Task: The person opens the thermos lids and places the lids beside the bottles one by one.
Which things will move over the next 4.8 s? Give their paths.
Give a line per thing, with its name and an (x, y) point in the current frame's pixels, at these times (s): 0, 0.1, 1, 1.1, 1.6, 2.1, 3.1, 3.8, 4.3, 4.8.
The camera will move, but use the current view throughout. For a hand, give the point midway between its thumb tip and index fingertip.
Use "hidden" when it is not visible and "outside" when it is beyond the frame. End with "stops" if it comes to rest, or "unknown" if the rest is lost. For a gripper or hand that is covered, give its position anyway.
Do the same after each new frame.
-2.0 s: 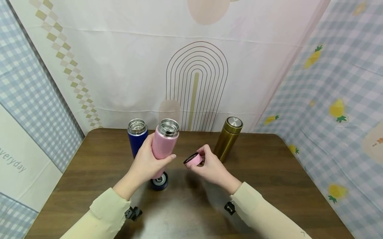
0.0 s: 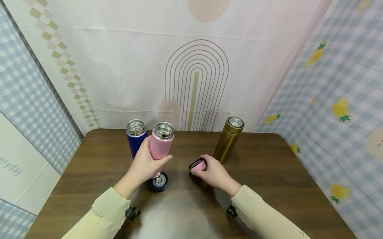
pink thermos lid: (198, 166) (199, 164) (194, 171) (193, 173) (190, 175) (192, 180) stops
gold thermos bottle: (226, 143) (226, 143) (226, 143) (226, 143) (226, 143) (226, 143) (226, 143) (227, 144) (221, 152) (205, 165)
gold thermos lid: (235, 125) (235, 125) (235, 125) (235, 125) (235, 125) (235, 125) (235, 125) (234, 126) (229, 135) (216, 142)
left hand: (165, 146) (166, 145) (172, 142) (172, 142) (171, 143) (166, 151) (203, 157) (221, 144) (219, 154) (205, 164)
right hand: (198, 163) (198, 162) (193, 170) (193, 172) (192, 176) (206, 167) (244, 136) (237, 129) (228, 134) (213, 143)

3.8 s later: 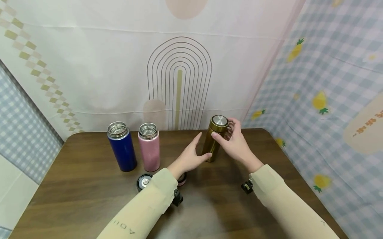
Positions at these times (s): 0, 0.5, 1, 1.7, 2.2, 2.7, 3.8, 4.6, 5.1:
gold thermos bottle: (212, 142) (208, 150) (191, 164) (169, 175) (169, 175) (170, 178) (164, 179) stops
gold thermos lid: (219, 123) (214, 133) (200, 140) (181, 155) (184, 156) (186, 159) (178, 161) stops
left hand: (207, 142) (206, 152) (191, 164) (174, 176) (172, 176) (174, 179) (166, 179) stops
right hand: (222, 126) (213, 132) (196, 142) (178, 153) (180, 154) (181, 160) (175, 160) stops

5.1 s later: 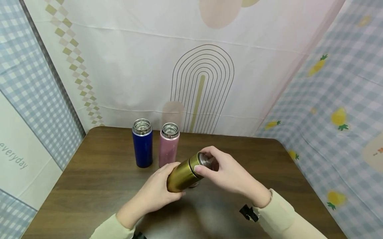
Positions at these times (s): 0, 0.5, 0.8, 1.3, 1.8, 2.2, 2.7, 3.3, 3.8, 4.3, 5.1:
gold thermos bottle: (180, 179) (177, 179) (177, 178) (176, 181) (173, 192) (175, 187) (174, 182) (174, 181) (172, 181) (172, 181) (173, 170)
gold thermos lid: (201, 163) (199, 165) (198, 165) (198, 168) (195, 179) (200, 175) (201, 172) (202, 173) (201, 173) (202, 174) (222, 162)
left hand: (186, 179) (183, 179) (183, 179) (182, 182) (178, 192) (181, 187) (180, 182) (180, 181) (178, 180) (177, 179) (177, 171)
right hand: (199, 162) (198, 163) (199, 160) (198, 165) (196, 174) (202, 172) (201, 170) (199, 170) (197, 174) (198, 166) (217, 162)

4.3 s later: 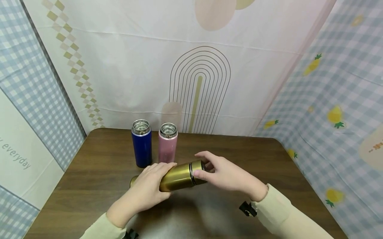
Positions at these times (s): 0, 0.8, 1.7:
gold thermos bottle: (171, 179) (172, 169) (203, 142)
gold thermos lid: (199, 172) (219, 161) (224, 175)
left hand: (176, 178) (175, 170) (206, 140)
right hand: (195, 164) (214, 160) (222, 172)

